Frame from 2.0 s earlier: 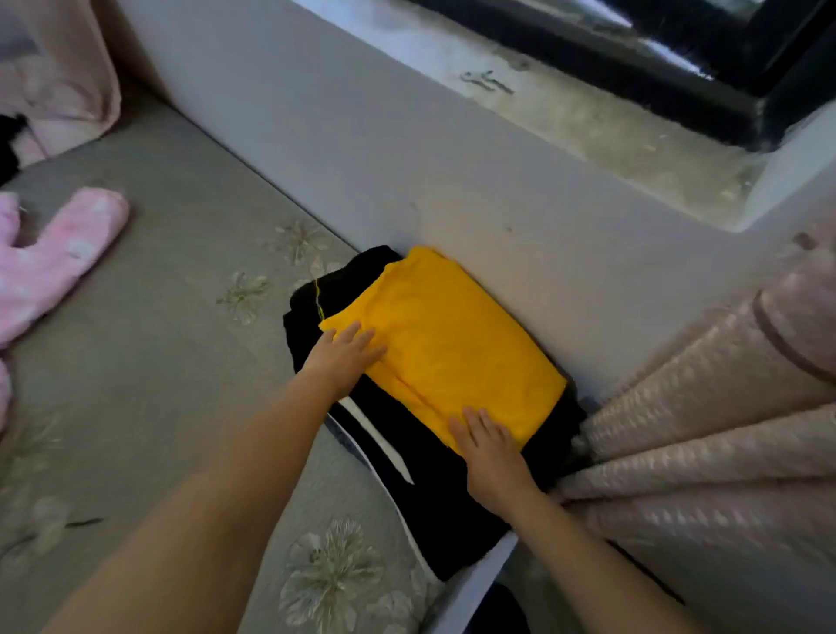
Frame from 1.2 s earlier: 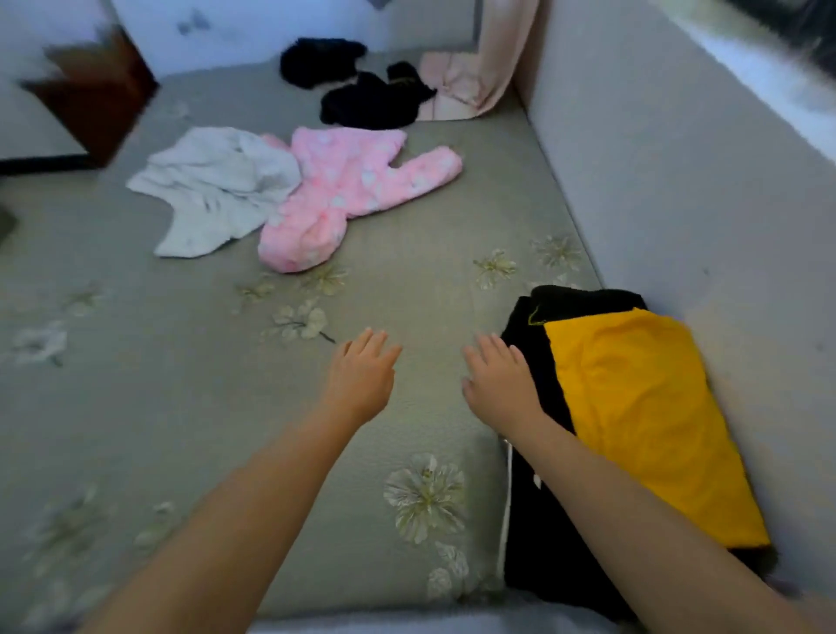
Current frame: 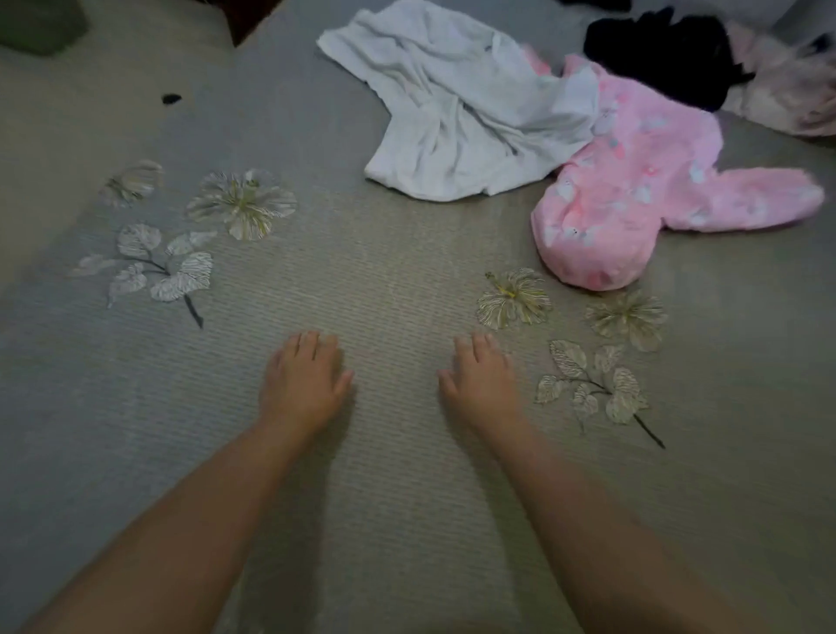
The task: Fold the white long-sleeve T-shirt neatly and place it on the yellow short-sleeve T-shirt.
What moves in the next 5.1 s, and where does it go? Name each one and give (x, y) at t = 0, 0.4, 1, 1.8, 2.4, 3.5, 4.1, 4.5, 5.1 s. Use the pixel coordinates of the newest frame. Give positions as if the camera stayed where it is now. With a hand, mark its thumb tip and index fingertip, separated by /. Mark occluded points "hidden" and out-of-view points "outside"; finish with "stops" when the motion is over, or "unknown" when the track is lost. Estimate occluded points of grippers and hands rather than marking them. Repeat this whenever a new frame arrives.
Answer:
white long-sleeve T-shirt: (460, 105) (460, 105) (484, 141) (431, 219) (413, 379) (452, 569) (466, 596) outside outside
left hand: (349, 363)/(330, 325) (371, 296)/(350, 265) (375, 292)/(350, 264) (345, 342)/(321, 308) (319, 589)/(301, 523) outside/(509, 617) outside (567, 558)/(576, 517) (576, 474)/(566, 462)
right hand: (441, 365)/(459, 330) (430, 269)/(445, 246) (452, 196)/(446, 192) (428, 356)/(424, 353) (447, 628)/(440, 613) outside (641, 629)/(641, 620) outside outside

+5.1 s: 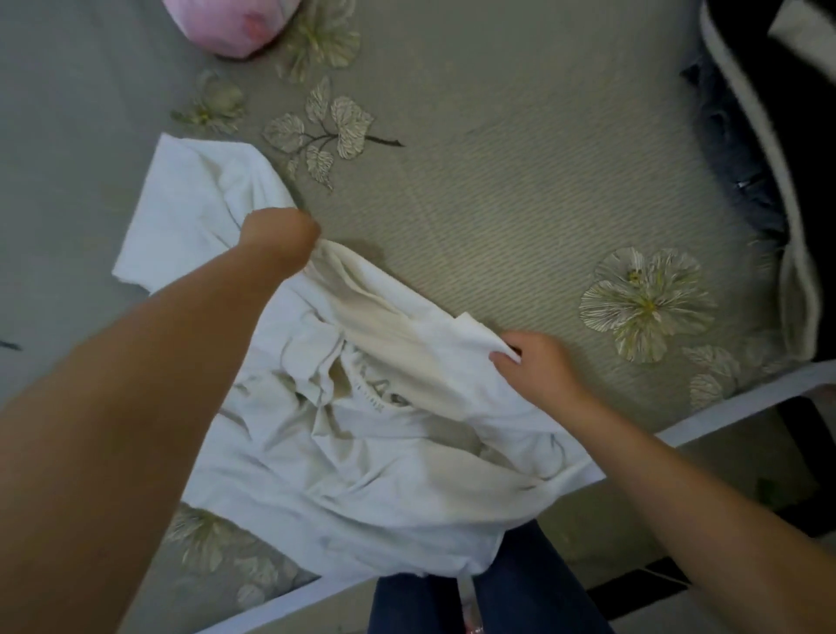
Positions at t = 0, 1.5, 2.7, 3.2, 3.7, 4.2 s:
white long-sleeve T-shirt: (346, 392) hidden outside (20, 436) (183, 373) (183, 373)

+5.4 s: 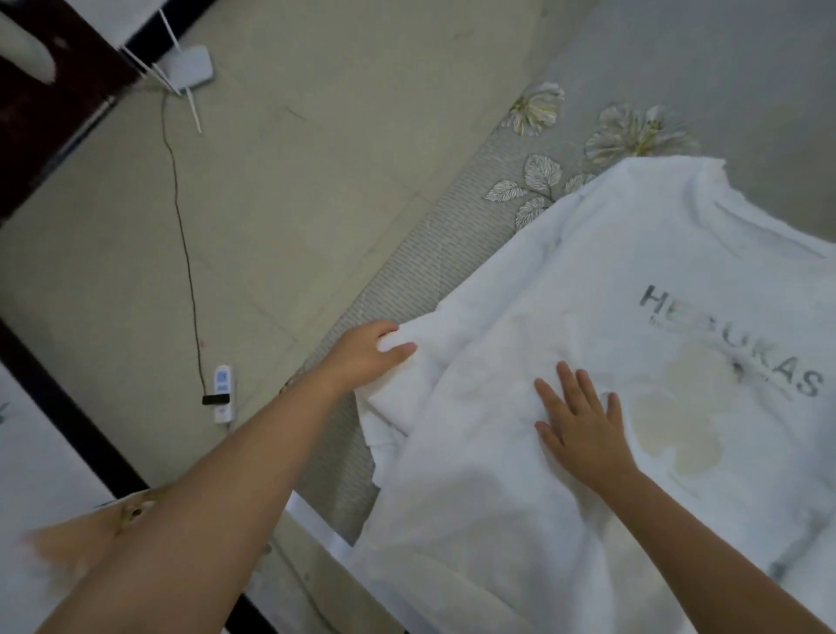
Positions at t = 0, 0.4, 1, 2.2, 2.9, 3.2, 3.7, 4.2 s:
white long-sleeve T-shirt: (640, 438) (644, 438) (756, 504) (660, 461) (696, 434) (698, 407) (650, 415) (650, 415)
left hand: (408, 341)/(402, 333) (360, 293)/(364, 289) outside (522, 339)/(541, 331) (617, 232)/(600, 230) (561, 159)/(562, 152) (519, 300)/(525, 295) (487, 292)/(519, 260)
right hand: (535, 416)/(537, 373) (543, 419)/(542, 376) (785, 498)/(775, 474) outside/(812, 574) outside outside outside (775, 458)/(805, 408)

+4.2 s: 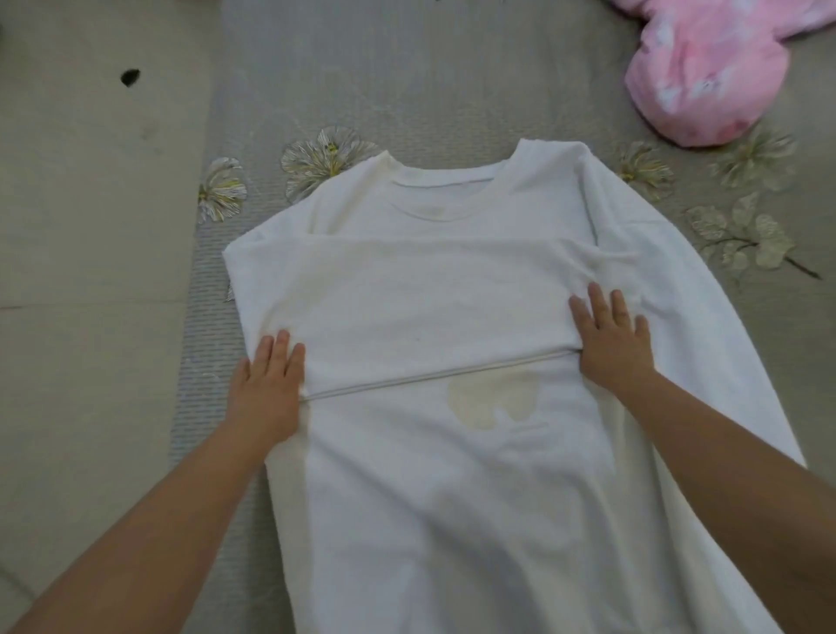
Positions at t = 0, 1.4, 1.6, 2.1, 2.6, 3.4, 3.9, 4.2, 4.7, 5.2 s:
white long-sleeve T-shirt: (470, 399) (731, 577) (629, 592) (447, 432) (471, 390) (467, 353) (476, 343) (478, 340) (474, 347) (484, 342)
left hand: (287, 385)/(296, 334) (485, 465)/(465, 405) (327, 493)/(297, 427) (285, 371)/(276, 336) (299, 286)/(287, 300) (466, 270)/(453, 258) (458, 233)/(438, 271) (417, 219)/(409, 241) (415, 269)/(405, 277) (403, 238)/(392, 248)
right hand: (586, 345)/(576, 294) (800, 343)/(814, 356) (596, 255)/(599, 261) (510, 358)/(500, 366) (560, 324)/(559, 275) (620, 236)/(600, 235) (628, 237)/(631, 242) (647, 204)/(655, 213) (623, 221)/(591, 226) (673, 170)/(684, 172)

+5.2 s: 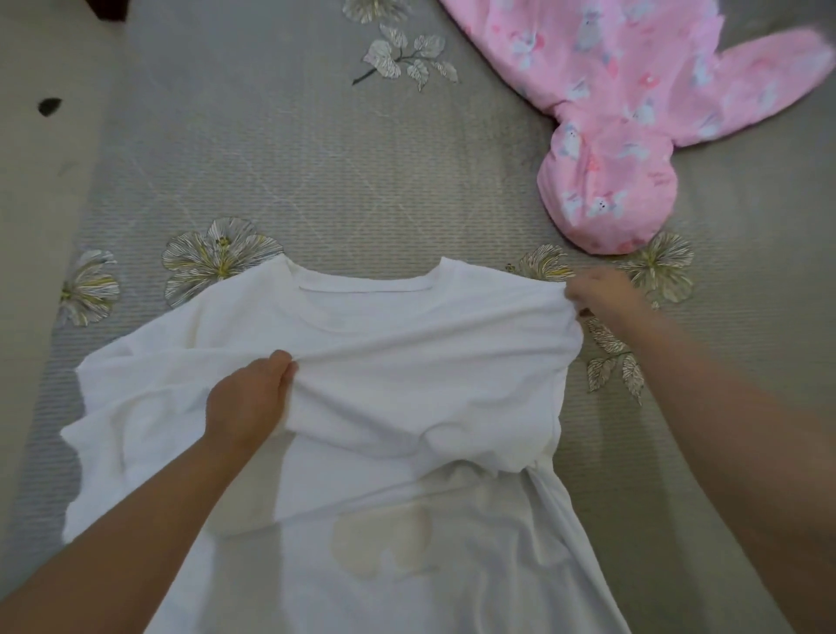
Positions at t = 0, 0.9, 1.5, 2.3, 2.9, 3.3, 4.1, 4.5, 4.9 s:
white long-sleeve T-shirt: (359, 490) (366, 514) (362, 511) (363, 493) (367, 522) (367, 522) (377, 597) outside outside
left hand: (284, 360)/(276, 365) (291, 492)/(333, 447) (306, 438)/(304, 405) (282, 358)/(261, 360) (150, 402)/(145, 365) (281, 628)/(248, 548) outside outside outside
right hand: (568, 294)/(574, 302) (552, 463)/(553, 416) (574, 401)/(570, 381) (538, 305)/(542, 268) (418, 450)/(437, 407) outside/(486, 594) outside outside outside

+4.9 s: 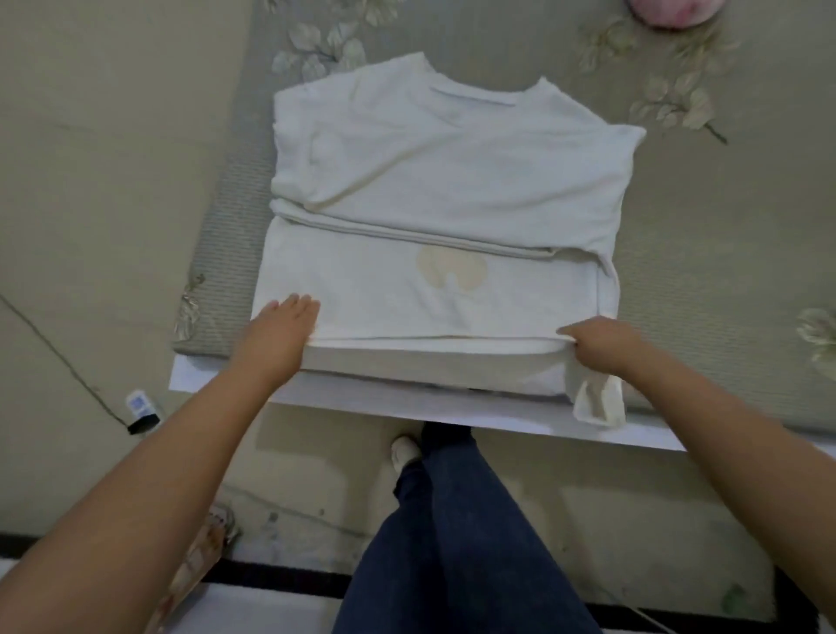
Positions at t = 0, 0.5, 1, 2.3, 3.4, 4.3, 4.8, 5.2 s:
white long-sleeve T-shirt: (438, 248) (468, 180) (459, 172) (480, 169) (406, 163) (379, 155) (381, 144) (439, 145)
left hand: (284, 330)/(311, 286) (323, 67)/(328, 33) (382, 78)/(387, 47) (533, 167)/(553, 147) (417, 73)/(433, 70) (282, 117)/(311, 107) (294, 119)/(305, 121) (390, 71)/(409, 77)
right hand: (578, 343)/(559, 332) (639, 116)/(625, 136) (550, 122)/(559, 94) (593, 234)/(621, 244) (430, 194)/(448, 168) (236, 219)/(306, 215) (287, 214)/(308, 200) (447, 245)/(496, 197)

